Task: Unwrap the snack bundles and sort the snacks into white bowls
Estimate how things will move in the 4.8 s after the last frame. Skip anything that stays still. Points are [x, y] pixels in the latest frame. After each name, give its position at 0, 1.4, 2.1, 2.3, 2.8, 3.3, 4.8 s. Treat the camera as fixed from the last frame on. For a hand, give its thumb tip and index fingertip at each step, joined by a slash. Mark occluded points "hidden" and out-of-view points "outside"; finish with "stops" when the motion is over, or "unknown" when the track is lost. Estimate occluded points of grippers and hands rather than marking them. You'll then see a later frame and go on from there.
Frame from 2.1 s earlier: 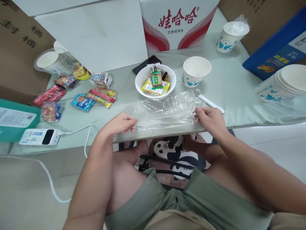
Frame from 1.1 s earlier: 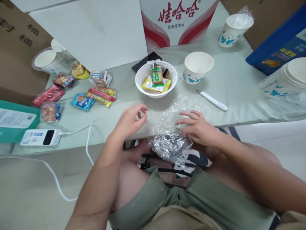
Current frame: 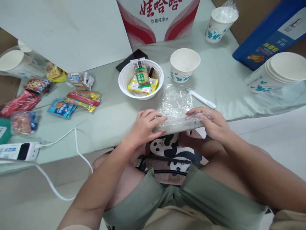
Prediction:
clear plastic wrap: [176, 109] [177, 113] [177, 111] [176, 117] [174, 124] [175, 118] hidden
left hand: [161, 129]/[165, 121] [158, 107]/[156, 104] [168, 120]/[179, 112] [172, 117]/[173, 117] [158, 115]/[159, 116] [161, 116]/[164, 108] [173, 122]/[170, 131]
right hand: [195, 114]/[187, 114] [185, 131]/[173, 119] [192, 106]/[182, 104] [183, 115]/[177, 113] [191, 121]/[187, 123] [181, 117]/[186, 115] unknown

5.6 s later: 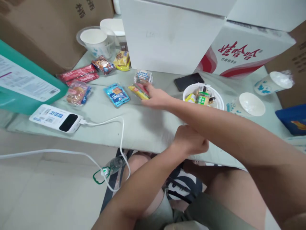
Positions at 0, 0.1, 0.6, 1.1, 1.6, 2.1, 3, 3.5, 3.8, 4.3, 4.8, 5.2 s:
bundle of yellow and red snack sticks: [140, 92] [164, 82] [239, 149] [234, 138] [225, 132] [225, 135] [232, 133] [232, 132] [236, 133] [246, 130] [239, 145] [231, 147]
white utility knife: [246, 138] [246, 138] [246, 138] [246, 138] [244, 136] [248, 135] [230, 135] [222, 135] [224, 136] [231, 151] [247, 137] [244, 136]
left hand: [206, 139]/[208, 132] [209, 146]/[208, 147] [232, 126]/[232, 122] [238, 144]/[237, 134] [226, 139]/[223, 133] [227, 136]/[221, 137] [230, 135]/[228, 133] [235, 136]/[229, 136] [234, 135]/[225, 126] [244, 132]/[222, 121] [238, 146]/[222, 138] [221, 143]/[219, 132]
right hand: [143, 102]/[142, 88] [163, 91]/[159, 83] [247, 155]/[224, 150] [245, 145]/[232, 135] [257, 142]/[253, 139] [265, 145]/[249, 145] [251, 146]/[239, 143] [235, 146]/[229, 142] [239, 149]/[233, 143] [248, 165]/[237, 160] [255, 147]/[250, 145] [252, 149]/[249, 137]

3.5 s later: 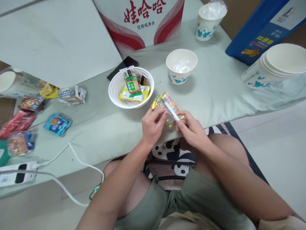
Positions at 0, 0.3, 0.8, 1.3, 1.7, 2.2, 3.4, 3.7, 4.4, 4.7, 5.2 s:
bundle of yellow and red snack sticks: [165, 109] [166, 109] [162, 105] [173, 118] [171, 123] [170, 121] [164, 124] [159, 124] [197, 111] [135, 74] [131, 96]
clear plastic wrap: hidden hidden hidden hidden hidden [153, 121] [148, 128] [144, 131] [157, 128] [164, 138] [150, 139]
white utility knife: [172, 111] [172, 112] [185, 124] [202, 100] [193, 103] [190, 102] stops
left hand: [167, 112]/[167, 114] [166, 112]/[155, 107] [157, 110]/[140, 107] [172, 121]/[159, 120] [162, 124]/[156, 115] [135, 120]/[130, 121] [143, 122]/[127, 110] [142, 123]/[140, 130] [135, 123]/[134, 130] [134, 125]/[131, 133] [129, 123]/[126, 133]
right hand: [175, 121]/[173, 117] [177, 123]/[174, 118] [193, 133]/[187, 131] [205, 108]/[204, 106] [197, 113]/[192, 102] [198, 114]/[194, 116] [170, 131]/[165, 121] [162, 134]/[154, 116] [176, 119]/[180, 105] [130, 94]/[122, 70] [166, 110]/[168, 95]

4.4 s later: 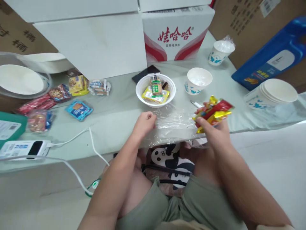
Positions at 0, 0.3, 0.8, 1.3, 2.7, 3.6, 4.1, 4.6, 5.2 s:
bundle of yellow and red snack sticks: [213, 114] [169, 77] [155, 95] stops
clear plastic wrap: [175, 125] [181, 134] [169, 132] [165, 130] [166, 131] [180, 122] [177, 122] [174, 126] [175, 136]
left hand: [155, 118]/[154, 123] [154, 120]/[151, 125] [151, 117]/[148, 124] [148, 108]/[141, 115] [145, 117]/[141, 118] [154, 122]/[155, 128] [157, 127]/[152, 125] [153, 136]/[144, 142] [152, 124]/[152, 128]
right hand: [196, 117]/[200, 107] [163, 91]/[162, 72] [188, 109]/[190, 98] [189, 118]/[190, 119] [192, 134]/[193, 137] [209, 116]/[210, 116] [199, 107]/[200, 103] [206, 112]/[206, 104] [183, 140]/[181, 147]

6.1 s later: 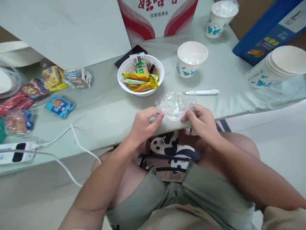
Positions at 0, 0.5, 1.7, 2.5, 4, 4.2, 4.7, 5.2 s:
clear plastic wrap: [173, 107] [184, 106] [170, 111] [180, 108] hidden hidden hidden hidden
left hand: [163, 114]/[164, 117] [156, 112]/[153, 108] [162, 118]/[164, 118] [157, 107]/[164, 104] [156, 107]/[156, 110] [120, 100]/[123, 110] [72, 102]/[75, 110] [59, 102]/[68, 107]
right hand: [183, 109]/[182, 115] [195, 108]/[202, 94] [179, 122]/[174, 114] [178, 107]/[174, 110] unknown

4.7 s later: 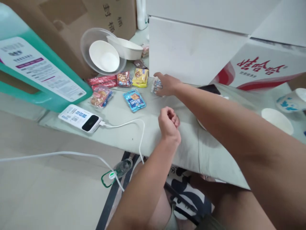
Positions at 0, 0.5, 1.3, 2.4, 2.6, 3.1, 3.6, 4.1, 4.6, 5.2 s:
white utility knife: hidden hidden [256, 149] [250, 160] [253, 163] [267, 149] [299, 167] stops
wrapped bundle of small white and brown snacks: [157, 86] [176, 87] [203, 122] [222, 137] [222, 135] [226, 141] [241, 152] [245, 157] [228, 152] [218, 152]
left hand: [168, 108]/[170, 116] [164, 104]/[168, 112] [214, 130]/[201, 110] [231, 154]/[226, 125] [231, 150]/[221, 122] [241, 159]/[224, 130] [256, 171]/[242, 142] [255, 150]/[238, 151] [242, 133]/[221, 139] [191, 119]/[186, 125]
right hand: [158, 95]/[155, 78] [175, 89]/[176, 77] [270, 155]/[267, 145] [257, 169]/[247, 160] [263, 173]/[252, 164] [269, 157]/[269, 154] [261, 166]/[246, 151] [255, 163]/[251, 153] [230, 160]/[228, 145] [245, 163]/[243, 164]

